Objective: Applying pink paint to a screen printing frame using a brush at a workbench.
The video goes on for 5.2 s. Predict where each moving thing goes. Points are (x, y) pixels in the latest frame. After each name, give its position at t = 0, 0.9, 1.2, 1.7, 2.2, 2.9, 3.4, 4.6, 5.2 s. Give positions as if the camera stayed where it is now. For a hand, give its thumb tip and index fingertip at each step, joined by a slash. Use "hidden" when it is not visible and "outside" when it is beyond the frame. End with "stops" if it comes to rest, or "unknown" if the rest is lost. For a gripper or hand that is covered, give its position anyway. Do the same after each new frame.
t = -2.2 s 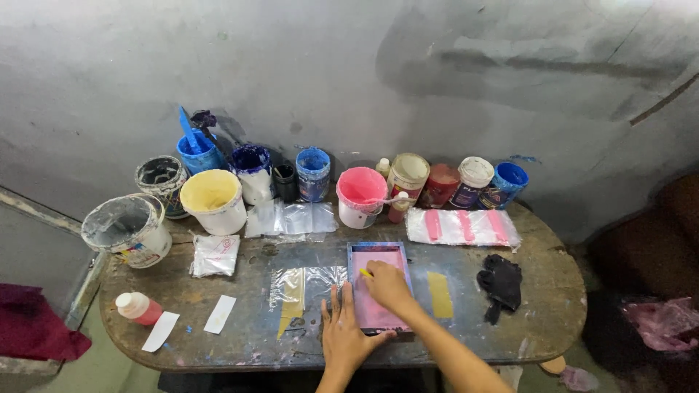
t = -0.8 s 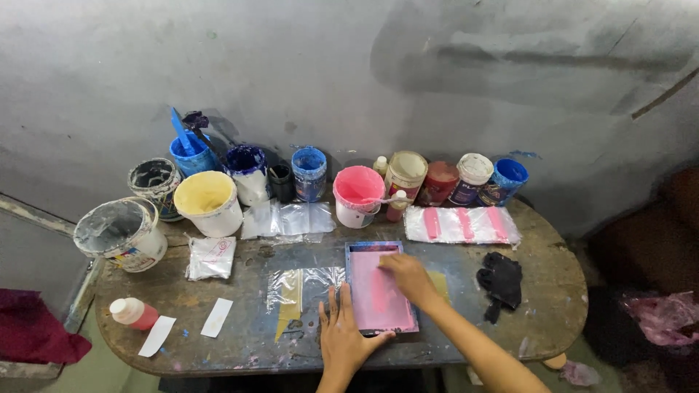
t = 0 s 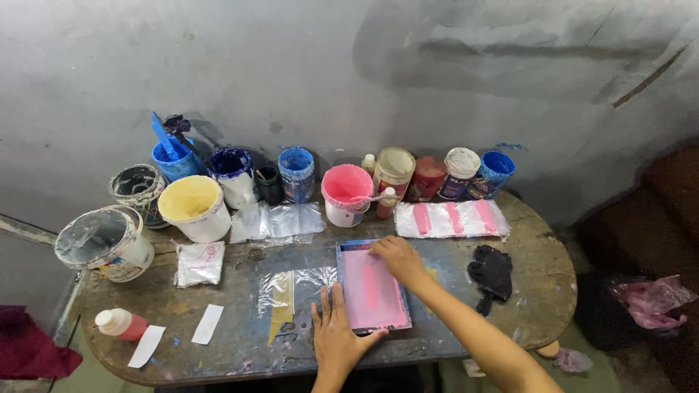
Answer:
small yellow-handled squeegee: (375, 252) (386, 316) (375, 313) (369, 290) (358, 296) (359, 287) (362, 266) (355, 249) (366, 311)
left hand: (387, 332)/(335, 285) (386, 332)/(336, 284) (386, 331)/(335, 284) (387, 331)/(336, 283) (372, 329)/(336, 284) (387, 331)/(335, 284) stops
right hand: (376, 254)/(373, 251) (389, 318)/(385, 317) (377, 316)/(375, 315) (371, 292)/(368, 292) (361, 300)/(363, 298) (356, 285)/(363, 288) (358, 267)/(366, 275) (354, 251)/(363, 252) (366, 313)/(369, 311)

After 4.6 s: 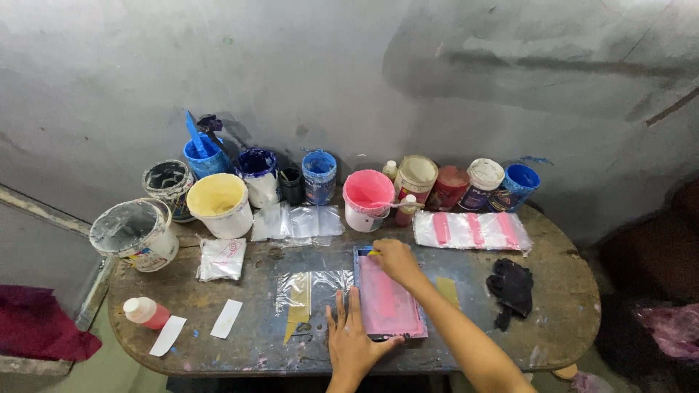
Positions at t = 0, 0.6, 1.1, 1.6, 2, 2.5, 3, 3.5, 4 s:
small yellow-handled squeegee: (374, 254) (382, 318) (389, 278) (398, 274) (398, 284) (403, 283) (399, 291) (401, 323) (382, 297)
right hand: (373, 257)/(382, 258) (382, 320)/(385, 318) (393, 280)/(396, 282) (399, 274)/(406, 280) (401, 284)/(410, 290) (404, 284)/(412, 288) (396, 293)/(407, 297) (398, 326)/(400, 329) (381, 295)/(390, 305)

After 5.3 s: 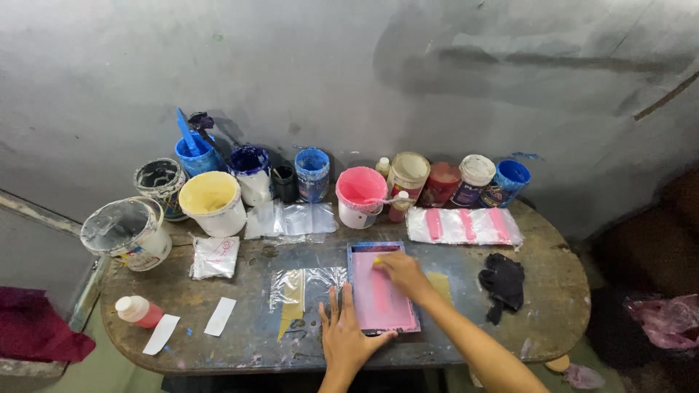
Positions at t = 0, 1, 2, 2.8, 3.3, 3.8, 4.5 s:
small yellow-handled squeegee: (378, 263) (360, 269) (372, 304) (383, 297) (390, 325) stops
left hand: (395, 333)/(345, 285) (396, 334)/(345, 285) (393, 334)/(344, 287) (394, 335)/(345, 286) (396, 345)/(346, 287) (336, 300)/(318, 276) (344, 310)/(341, 287)
right hand: (380, 267)/(374, 266) (361, 269)/(358, 271) (381, 307)/(371, 305) (384, 299)/(381, 296) (385, 335)/(385, 323) (409, 305)/(419, 302) (411, 307)/(415, 307)

